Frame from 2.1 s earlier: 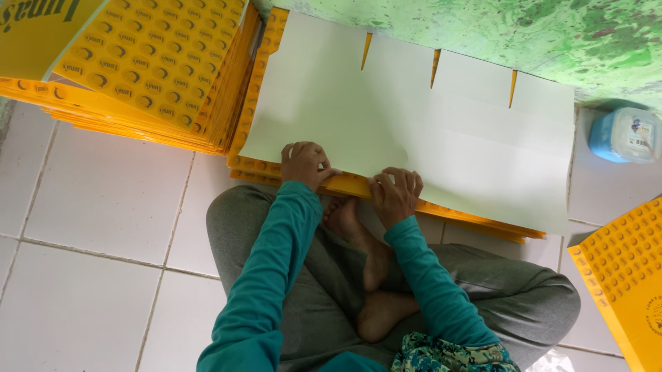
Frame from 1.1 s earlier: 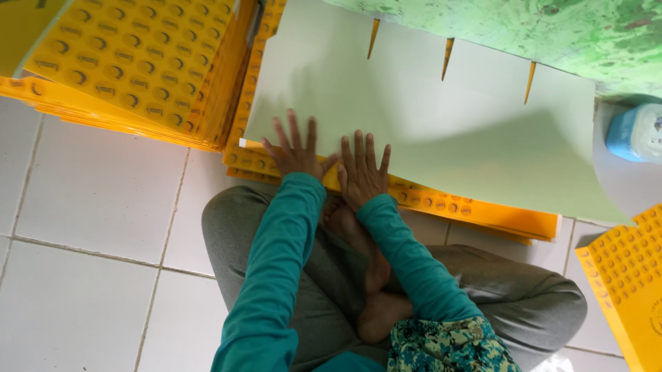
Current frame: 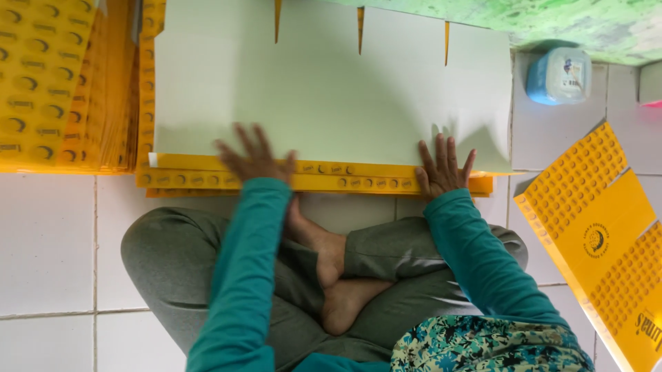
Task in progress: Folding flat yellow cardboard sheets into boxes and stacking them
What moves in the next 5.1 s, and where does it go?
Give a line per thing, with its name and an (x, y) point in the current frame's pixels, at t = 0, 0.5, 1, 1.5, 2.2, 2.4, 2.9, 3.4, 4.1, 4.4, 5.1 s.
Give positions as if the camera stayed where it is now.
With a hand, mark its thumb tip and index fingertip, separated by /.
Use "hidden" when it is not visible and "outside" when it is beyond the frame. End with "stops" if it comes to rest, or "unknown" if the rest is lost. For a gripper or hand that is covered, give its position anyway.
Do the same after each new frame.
yellow cardboard box blank with white inside: (333, 91) (325, 92) (344, 90) (344, 89) (335, 96) (347, 95) (340, 97) (336, 102) (331, 98) (341, 94) (339, 95)
left hand: (297, 154)/(260, 126) (407, 161)/(409, 130) (234, 145)/(196, 120) (253, 147)/(215, 126) (341, 156)/(324, 131) (332, 146)/(319, 126) (228, 160)/(190, 133) (264, 166)/(229, 142) (312, 170)/(294, 142) (332, 164)/(313, 138) (442, 174)/(427, 139)
right hand: (418, 171)/(420, 145) (424, 172)/(424, 146) (455, 171)/(454, 148) (474, 166)/(482, 143) (343, 174)/(343, 145) (324, 172)/(329, 143) (448, 168)/(457, 144) (344, 169)/(345, 141) (428, 173)/(430, 151) (477, 170)/(495, 149) (481, 172)/(505, 153)

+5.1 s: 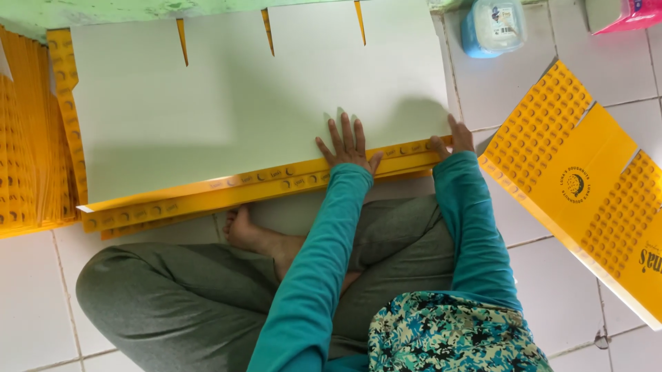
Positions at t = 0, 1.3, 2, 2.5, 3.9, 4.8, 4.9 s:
yellow cardboard box blank with white inside: (264, 98) (234, 112) (231, 112) (229, 112) (226, 128) (269, 101) (272, 103)
left hand: (383, 153)/(358, 121) (295, 151)/(290, 131) (319, 160)/(314, 133) (324, 169)/(314, 141) (149, 187)/(72, 203) (251, 194)/(236, 168) (257, 195)/(246, 166)
right hand: (429, 141)/(449, 116) (328, 172)/(309, 153) (329, 114)/(342, 83) (327, 140)/(325, 114) (226, 217)/(209, 195) (250, 214)/(236, 192) (251, 215)/(237, 191)

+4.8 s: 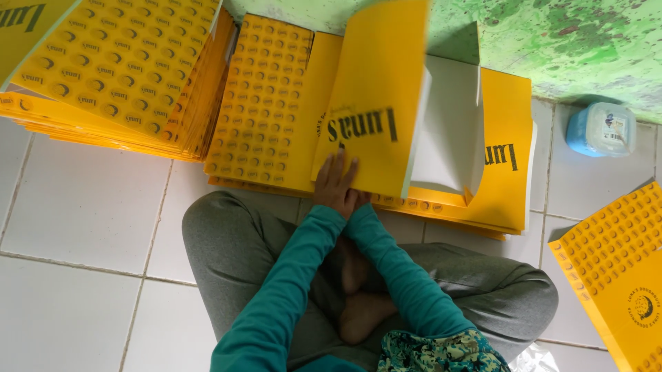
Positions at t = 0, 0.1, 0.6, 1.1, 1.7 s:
yellow cardboard box blank with white inside: (398, 116) (398, 118) (402, 114) (415, 117) (417, 115)
left hand: (353, 186)/(355, 159) (355, 189)/(357, 161) (363, 187)/(357, 157) stops
right hand: (331, 205)/(328, 181) (333, 206)/(330, 181) (344, 211)/(340, 185) (399, 186)/(404, 178) (425, 184)/(423, 187)

